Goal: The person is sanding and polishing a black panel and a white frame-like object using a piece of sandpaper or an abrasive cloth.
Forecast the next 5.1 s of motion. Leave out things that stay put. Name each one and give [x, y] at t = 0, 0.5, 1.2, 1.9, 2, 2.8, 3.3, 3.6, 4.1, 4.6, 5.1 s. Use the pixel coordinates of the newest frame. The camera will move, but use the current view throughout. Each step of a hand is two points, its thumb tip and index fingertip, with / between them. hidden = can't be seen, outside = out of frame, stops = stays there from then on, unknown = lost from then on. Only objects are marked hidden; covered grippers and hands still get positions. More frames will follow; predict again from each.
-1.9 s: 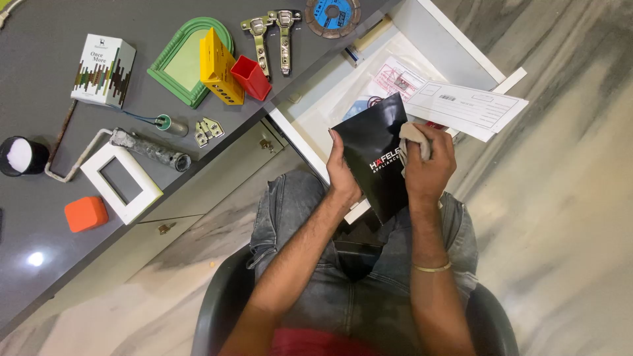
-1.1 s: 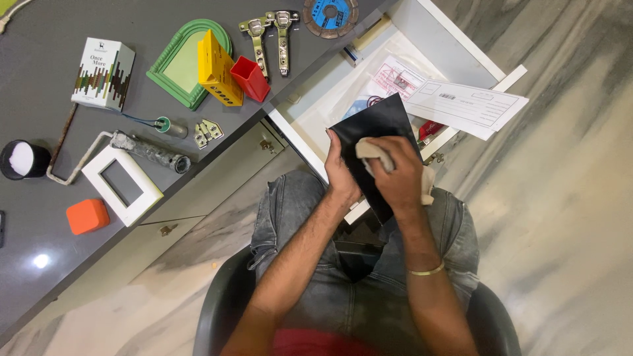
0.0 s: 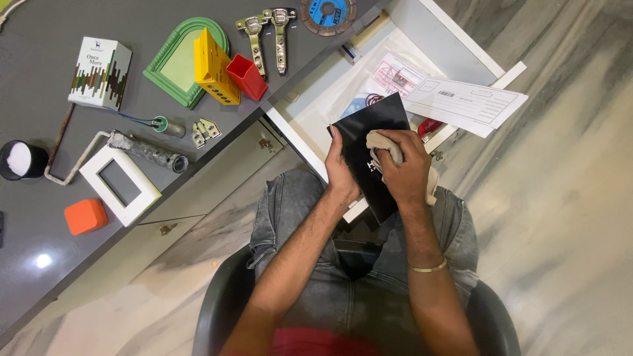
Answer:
right hand: [380, 147]/[382, 131] [378, 148]/[381, 132] [380, 147]/[384, 132] [381, 147]/[383, 132] [392, 140]/[397, 126] [378, 149]/[380, 132] [380, 148]/[381, 132] [388, 144]/[391, 129] [381, 145]/[384, 129] stops

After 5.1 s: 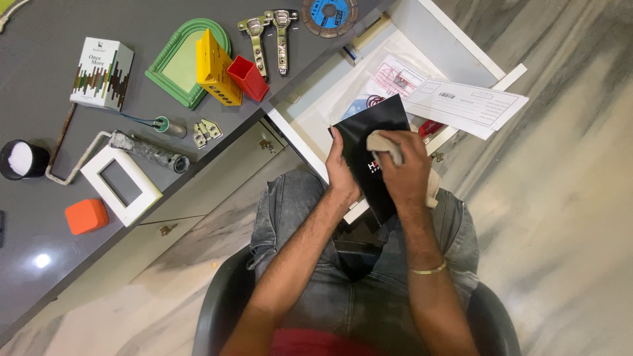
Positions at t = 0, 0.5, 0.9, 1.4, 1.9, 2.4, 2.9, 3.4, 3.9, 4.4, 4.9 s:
black Hafele booklet: [375, 154] [375, 156] [377, 160] [428, 126] [388, 113] [406, 118] [406, 121] [407, 124] [410, 124] [404, 126] [398, 124]
beige cloth: [386, 146] [376, 152] [419, 145] [458, 151] [379, 164] [384, 151] [386, 148] [385, 149] [386, 150] [384, 152] [382, 147]
left hand: [332, 129]/[362, 127] [332, 133]/[359, 129] [329, 133]/[367, 126] [329, 133]/[369, 122] [363, 148]/[373, 146] [364, 136]/[389, 144] [362, 135]/[383, 143] [359, 135]/[386, 138] [362, 135]/[388, 141] [358, 131]/[386, 140] [355, 133]/[377, 142]
right hand: [380, 148]/[384, 133] [372, 154]/[374, 138] [419, 136]/[426, 122] [453, 138]/[469, 129] [376, 166]/[373, 142] [384, 158]/[385, 136] [392, 153]/[392, 130] [391, 158]/[392, 134] [391, 156]/[394, 133] [390, 159]/[392, 136] [385, 153]/[386, 133]

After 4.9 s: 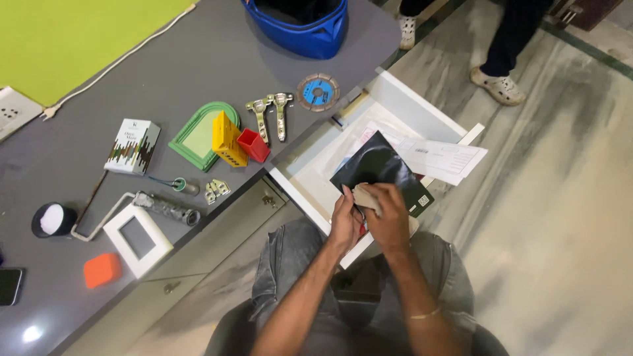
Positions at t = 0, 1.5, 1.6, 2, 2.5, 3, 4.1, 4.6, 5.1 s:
black Hafele booklet: [380, 178] [371, 174] [363, 171] [349, 166] stops
beige cloth: [367, 198] [369, 202] [380, 194] [358, 204] [361, 201] [366, 200] [374, 193] [372, 194] [368, 195]
left hand: [343, 188]/[363, 194] [355, 192]/[365, 190] [347, 188]/[363, 185] [331, 185]/[347, 187] [329, 184]/[347, 182] [331, 185]/[349, 179] [333, 184]/[351, 177] [333, 183]/[351, 176] [333, 184]/[349, 181]

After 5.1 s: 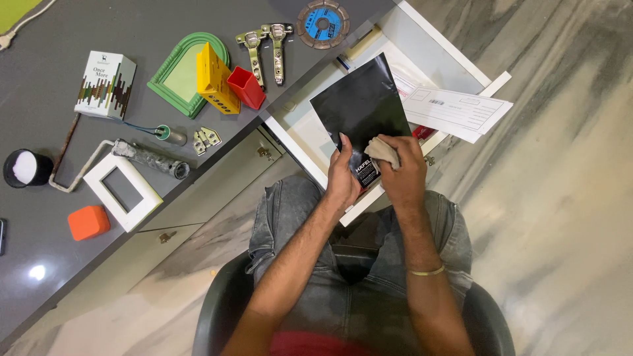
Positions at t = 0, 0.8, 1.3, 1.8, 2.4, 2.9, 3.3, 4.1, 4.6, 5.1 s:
black Hafele booklet: [363, 119] [361, 118] [357, 117] [353, 114] [322, 142] [105, 198] [73, 156] outside stops
beige cloth: [382, 152] [383, 152] [396, 145] [403, 149] [408, 148] [405, 155] [403, 158] [447, 166] stops
slim blue and beige box: [342, 64] [342, 64] [342, 64] [342, 64] [342, 64] [342, 64] [342, 64] [342, 64] [342, 64] [354, 79]
left hand: [341, 138]/[360, 134] [339, 140]/[349, 135] [338, 136]/[356, 130] [332, 135]/[354, 131] [303, 174]/[317, 168] [101, 271]/[74, 249] [99, 187]/[43, 181] [359, 167]/[354, 145] [334, 97]/[347, 67] [343, 88]/[353, 77]
right hand: [380, 156]/[381, 136] [382, 157]/[381, 137] [387, 153]/[393, 135] [401, 147]/[406, 131] [408, 150]/[412, 133] [403, 150]/[409, 141] [402, 153]/[406, 141] [458, 150]/[467, 142] [457, 155]/[465, 146] [454, 153]/[460, 144]

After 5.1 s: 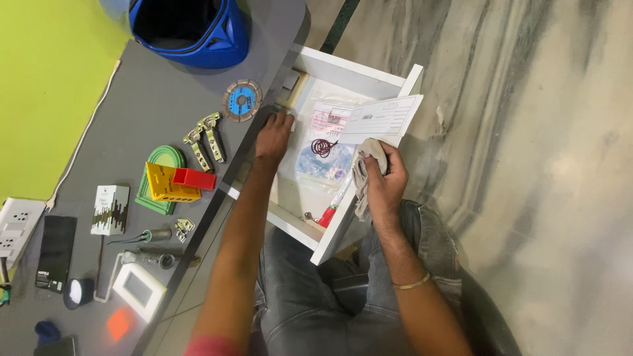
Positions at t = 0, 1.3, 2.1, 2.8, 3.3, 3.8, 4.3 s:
beige cloth: [367, 168] [322, 190] [349, 171] [305, 171] [355, 162] [329, 166] [323, 177]
slim blue and beige box: [291, 121] [284, 180] [277, 167] [268, 168] [271, 168] [280, 174] [288, 176]
small pale blue sachet: hidden hidden [316, 169] [316, 169] [320, 155] [325, 138] [319, 148]
left hand: [284, 132]/[288, 119] [263, 204]/[259, 193] [279, 193]/[264, 181] [272, 193]/[257, 181] [269, 192]/[254, 180] [266, 196]/[257, 181] [271, 196]/[264, 181]
right hand: [368, 155]/[373, 144] [317, 179]/[317, 165] [351, 153]/[353, 140] [304, 172]/[296, 150] [305, 166]/[308, 151] [321, 150]/[324, 142] [318, 154]/[322, 141]

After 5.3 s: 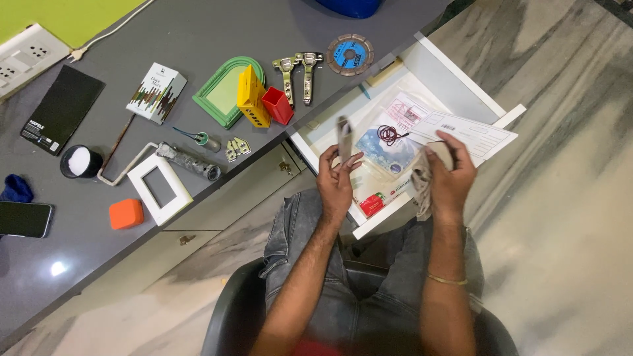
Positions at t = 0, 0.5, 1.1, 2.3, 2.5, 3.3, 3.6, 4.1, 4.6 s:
beige cloth: [429, 172] [409, 163] [418, 163] [413, 159] [409, 169] [421, 230] [405, 235] [402, 254] [407, 248]
slim blue and beige box: [344, 138] [364, 135] [353, 129] [345, 109] stops
square off-white switch frame: [382, 71] [382, 71] [382, 71] [402, 77] [400, 106] [369, 215] [374, 217] [373, 226] [375, 229]
small white packet with purple and orange print: hidden hidden hidden [400, 60] [399, 69] [390, 133] stops
left hand: [346, 163]/[340, 145] [351, 161]/[348, 143] [371, 154]/[348, 119] [403, 99]/[396, 86] [401, 127]/[393, 113] [346, 223]/[360, 221] [360, 225]/[366, 220] [347, 229]/[364, 221] [343, 227]/[383, 207]
right hand: [429, 150]/[442, 133] [400, 153]/[410, 140] [408, 154]/[416, 143] [406, 149]/[408, 137] [399, 157]/[406, 144] [433, 218]/[446, 209] [410, 214]/[422, 198] [412, 227]/[406, 216] [402, 229]/[415, 217]

